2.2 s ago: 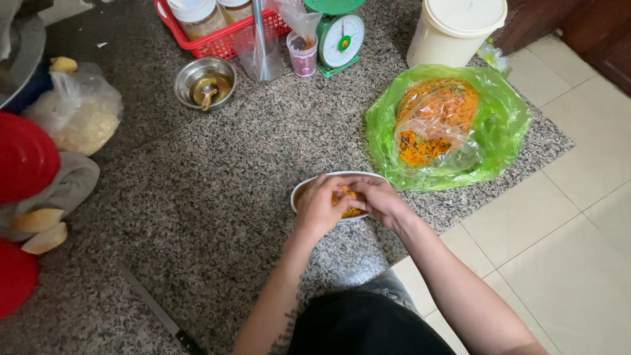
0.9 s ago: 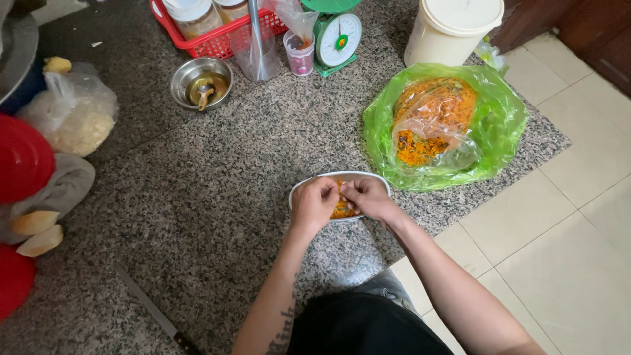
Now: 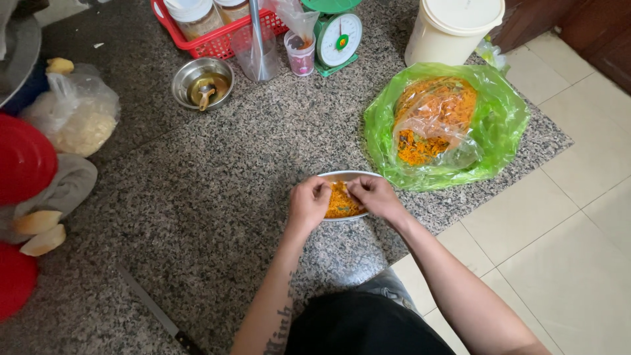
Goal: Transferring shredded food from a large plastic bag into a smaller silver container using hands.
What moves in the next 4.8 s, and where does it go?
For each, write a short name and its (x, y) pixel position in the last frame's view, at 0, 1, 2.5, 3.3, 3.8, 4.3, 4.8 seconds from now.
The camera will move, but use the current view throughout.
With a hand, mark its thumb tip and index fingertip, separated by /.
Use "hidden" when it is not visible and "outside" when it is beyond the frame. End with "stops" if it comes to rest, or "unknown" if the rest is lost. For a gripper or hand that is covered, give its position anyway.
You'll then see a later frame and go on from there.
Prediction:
left hand: (328, 189)/(329, 188) (337, 187)/(338, 186) (334, 187)/(332, 187) (330, 189)/(329, 187) (337, 193)/(333, 193) stops
right hand: (349, 187)/(348, 193) (353, 186)/(343, 179) (346, 188)/(343, 186) (350, 186)/(349, 188) (345, 196)/(342, 193) (349, 186)/(346, 189) (343, 191)/(342, 200)

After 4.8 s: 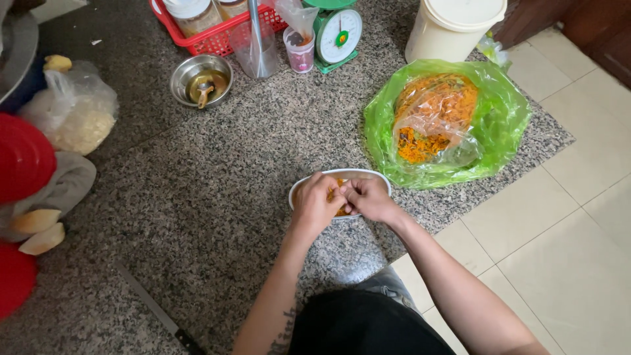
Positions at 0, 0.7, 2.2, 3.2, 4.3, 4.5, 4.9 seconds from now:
right hand: (343, 188)/(343, 197) (343, 193)/(341, 189) (348, 186)/(348, 187) (350, 183)/(345, 183) (405, 156)/(418, 148) (399, 158)/(420, 152) (422, 145)/(422, 143)

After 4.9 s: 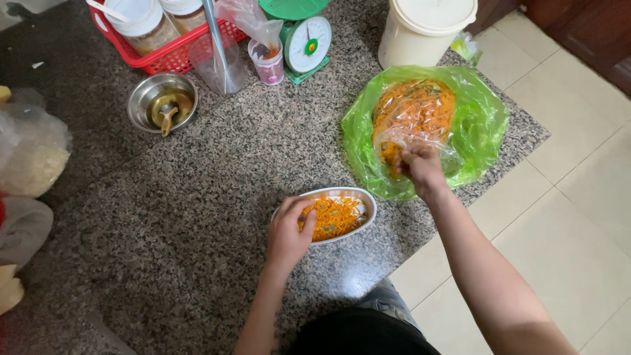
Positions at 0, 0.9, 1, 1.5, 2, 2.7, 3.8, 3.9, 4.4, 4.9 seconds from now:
oval silver container: (326, 215) (329, 234) stops
handful of orange shredded food: (402, 160) (342, 205) (340, 206) (333, 200) (334, 203) (334, 197) (333, 205) stops
left hand: (312, 212)/(313, 205) (338, 203)/(341, 190) (334, 202)/(338, 194) (319, 200)/(322, 198) (326, 202)/(329, 199) (328, 205)/(328, 193) (330, 205)/(329, 201) stops
right hand: (406, 151)/(406, 150) (343, 194)/(338, 188) (339, 196)/(334, 190) (341, 194)/(335, 192) (332, 204)/(329, 197) (333, 202)/(332, 198) stops

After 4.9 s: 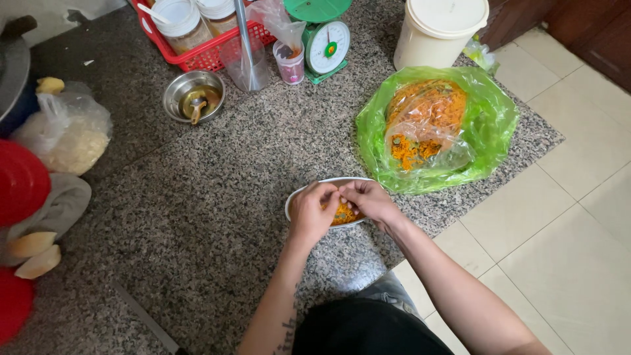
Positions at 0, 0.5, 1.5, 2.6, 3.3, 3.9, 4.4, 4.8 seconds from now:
handful of orange shredded food: (341, 198) (343, 193) (339, 187) (330, 186) stops
left hand: (337, 196)/(336, 193) (329, 195)/(329, 189) (332, 184)/(333, 181) (321, 185)/(324, 179) (319, 188)/(322, 181) (332, 191)/(332, 188) stops
right hand: (343, 194)/(341, 195) (344, 186)/(341, 189) (338, 182)/(331, 179) (332, 191)/(334, 190) (339, 181)/(334, 185) (338, 189)/(332, 182) (341, 182)/(337, 183) (337, 186)/(335, 186)

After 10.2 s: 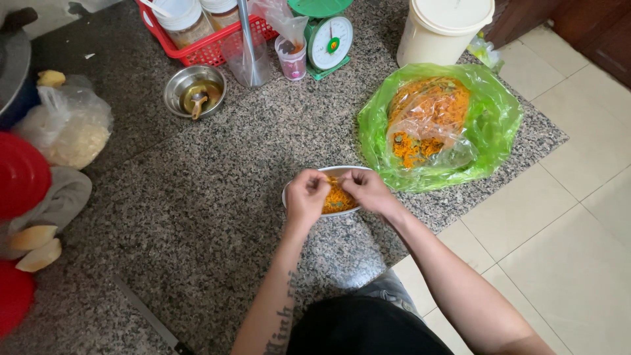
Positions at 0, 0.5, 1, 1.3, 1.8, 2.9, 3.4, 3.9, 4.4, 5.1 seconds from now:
handful of orange shredded food: (336, 180) (342, 186) (344, 189) (347, 190) (337, 182) (331, 183) (332, 180) (339, 174) (329, 177) (340, 180)
left hand: (328, 183)/(328, 181) (327, 186)/(326, 183) (329, 183)/(327, 184) (338, 190)/(341, 183) (326, 185)/(331, 176) (330, 183)/(329, 183) (329, 184)/(328, 183) (319, 181)/(321, 182) (330, 184)/(329, 183) (318, 186)/(317, 186)
right hand: (344, 186)/(340, 188) (351, 174)/(338, 175) (350, 179)/(337, 172) (350, 175)/(338, 169) (344, 179)/(333, 169) (335, 182)/(333, 184) (335, 184)/(331, 180) (341, 172)/(338, 173) (333, 182)/(333, 181) (343, 181)/(341, 182)

